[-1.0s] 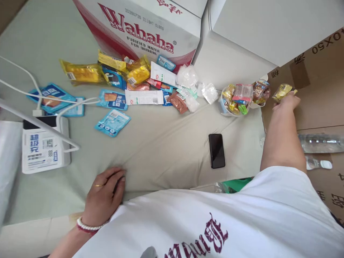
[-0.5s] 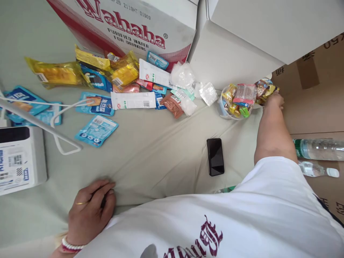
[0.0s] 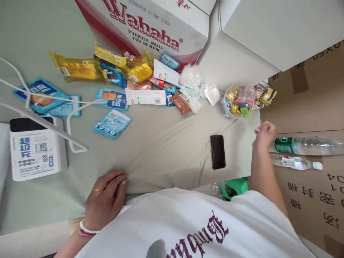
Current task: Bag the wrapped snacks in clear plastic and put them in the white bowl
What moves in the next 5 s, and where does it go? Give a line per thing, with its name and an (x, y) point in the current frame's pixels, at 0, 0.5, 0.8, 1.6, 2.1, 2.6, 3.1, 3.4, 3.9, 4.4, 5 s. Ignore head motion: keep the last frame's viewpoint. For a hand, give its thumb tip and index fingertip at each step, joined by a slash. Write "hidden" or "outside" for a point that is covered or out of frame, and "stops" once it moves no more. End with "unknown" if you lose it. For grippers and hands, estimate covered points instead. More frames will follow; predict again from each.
black smartphone: (218, 151) (232, 148) (253, 149) (253, 153) stops
thin clear plastic bag: hidden hidden hidden (185, 147) (206, 135) (176, 147) (171, 146) (173, 164) (170, 168) (149, 167) (139, 168)
small white square packet: (195, 105) (195, 105) (195, 105) (185, 146) (170, 133) (171, 129) stops
left hand: (124, 182)/(129, 177) (120, 188)/(127, 182) (102, 197)/(108, 190) (162, 171)/(159, 156) (168, 141)/(160, 126) (168, 145)/(162, 148) (140, 154)/(139, 154) (148, 193)/(145, 189) (147, 163)/(148, 168) (111, 166)/(118, 170) (78, 168)/(120, 160)

